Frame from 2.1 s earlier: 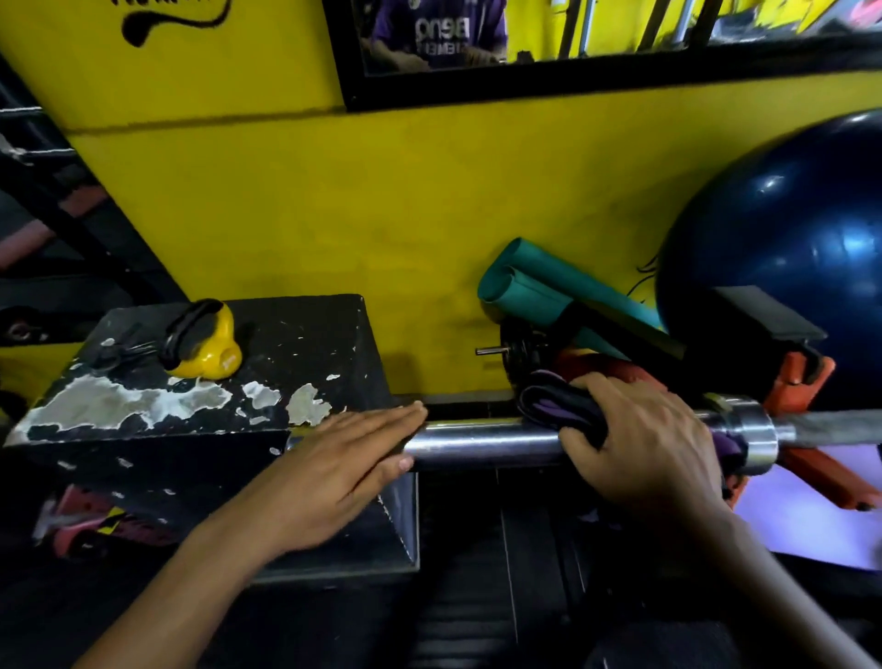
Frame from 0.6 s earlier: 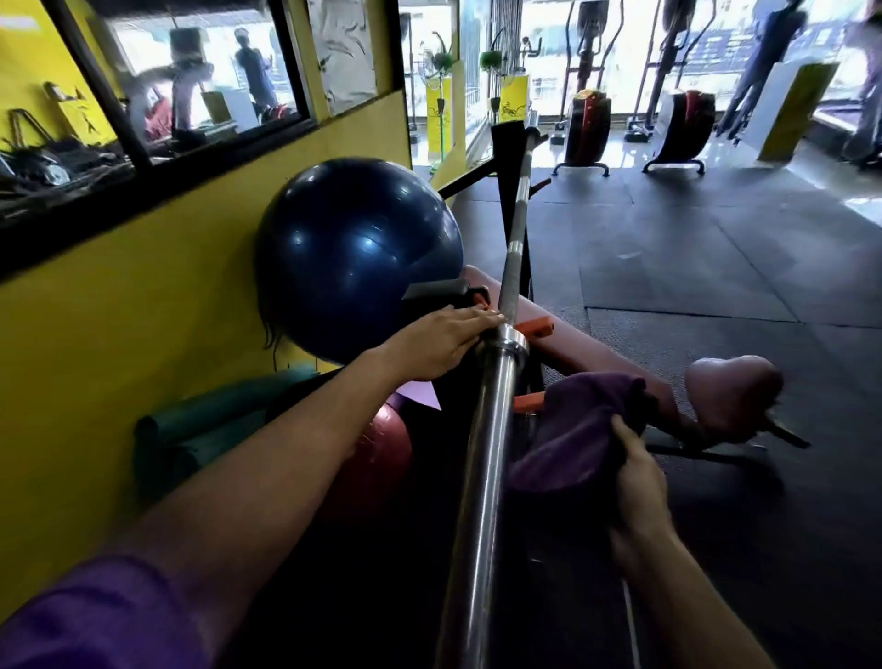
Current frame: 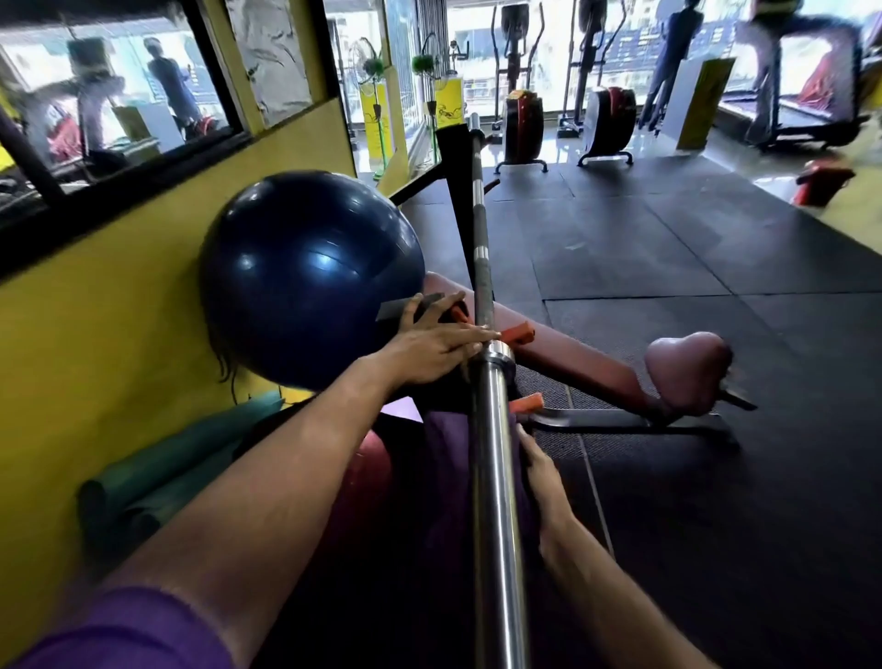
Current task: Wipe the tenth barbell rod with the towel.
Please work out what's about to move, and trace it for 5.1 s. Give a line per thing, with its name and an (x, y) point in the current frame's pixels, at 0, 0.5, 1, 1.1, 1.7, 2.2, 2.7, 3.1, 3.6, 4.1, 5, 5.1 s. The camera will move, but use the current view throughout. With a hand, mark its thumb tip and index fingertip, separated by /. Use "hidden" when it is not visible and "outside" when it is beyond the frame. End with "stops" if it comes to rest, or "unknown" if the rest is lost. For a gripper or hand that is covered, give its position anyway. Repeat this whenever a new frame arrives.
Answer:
purple towel with black edging: (456, 476) (453, 438) (455, 467) (454, 435) (583, 492) (509, 647) (485, 561) outside (541, 555) (465, 560) outside outside
left hand: (476, 342)/(497, 333) (473, 343)/(489, 334) (471, 345)/(489, 332) (473, 345)/(490, 332) (500, 363)/(515, 338) (507, 393)/(520, 379) (507, 397)/(515, 382) (506, 395)/(515, 387) (503, 396)/(511, 387) (506, 398)/(514, 391) (502, 395)/(509, 388) (501, 393)/(512, 388)
right hand: (512, 434)/(484, 447) (490, 373)/(478, 389) (513, 401)/(488, 409) (518, 382)/(500, 388) (579, 484)/(598, 448) outside (468, 614)/(469, 561) outside (553, 541)/(527, 518) (516, 471)/(486, 492) (526, 581)/(496, 603) (522, 629)/(494, 655)

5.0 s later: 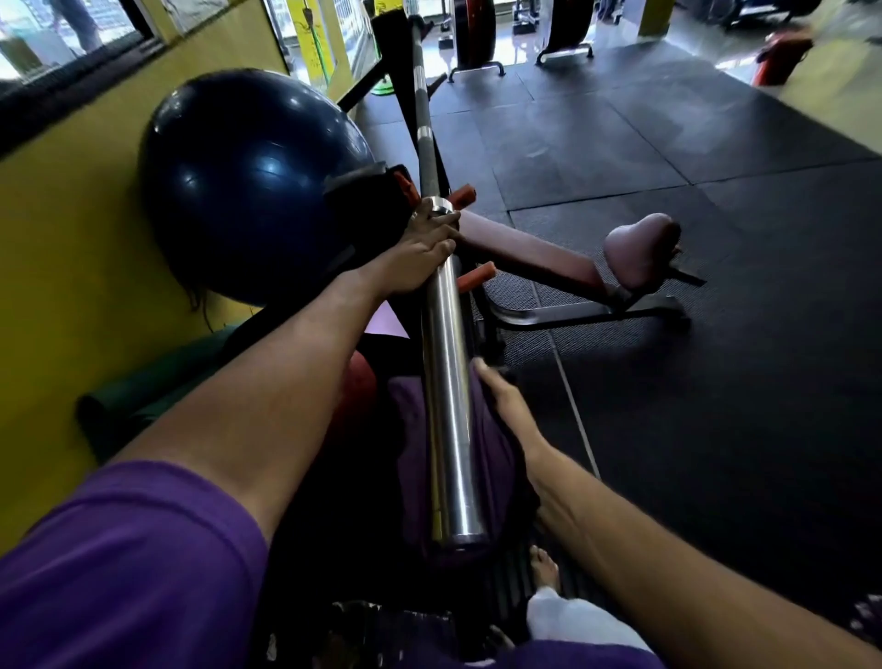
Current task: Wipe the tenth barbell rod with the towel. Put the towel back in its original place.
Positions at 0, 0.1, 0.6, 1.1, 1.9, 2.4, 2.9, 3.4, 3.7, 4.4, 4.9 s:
purple towel with black edging: (475, 462) (477, 528) (499, 562) (432, 353) (572, 379) (791, 454) outside hidden hidden hidden hidden
left hand: (446, 245)/(455, 244) (446, 244)/(457, 242) (449, 245)/(456, 238) (447, 243)/(457, 243) (512, 336)/(558, 306) (754, 431)/(824, 423) outside unknown
right hand: (472, 371)/(448, 387) (470, 403)/(447, 417) (471, 439)/(447, 456) (428, 389)/(407, 345) (589, 328)/(555, 319) (827, 416)/(819, 394) outside unknown

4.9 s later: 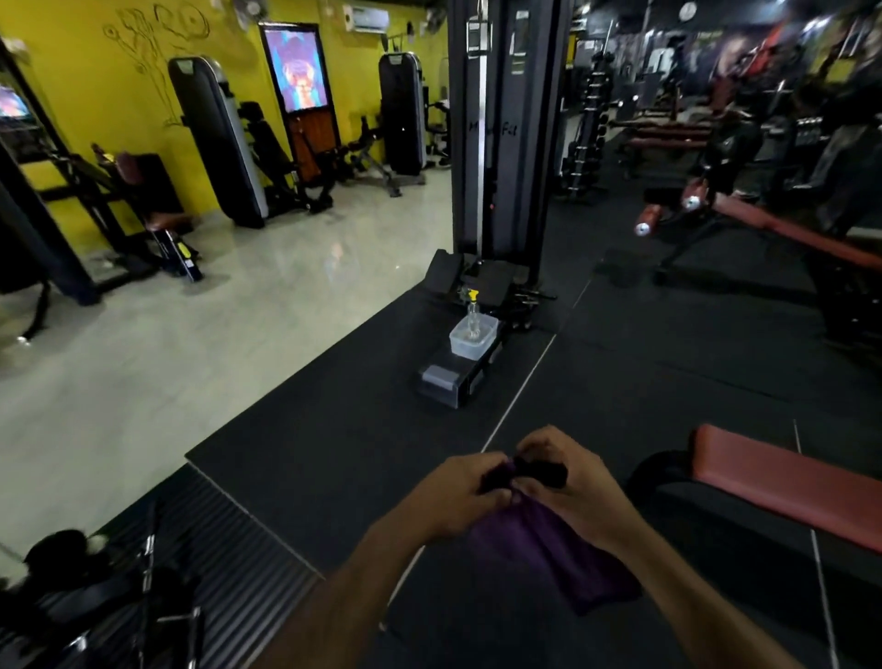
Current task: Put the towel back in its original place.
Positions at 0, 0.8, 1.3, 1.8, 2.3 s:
purple towel with black edging: (544, 531) (457, 311) (459, 283) (466, 266) (470, 295)
left hand: (512, 494)/(515, 479) (454, 283)/(475, 273) (436, 277)/(444, 271) (446, 263)/(452, 261) (454, 291)/(456, 292)
right hand: (516, 486)/(519, 457) (472, 324)/(476, 320) (476, 289)/(475, 284) (480, 272)/(479, 268) (478, 295)/(480, 299)

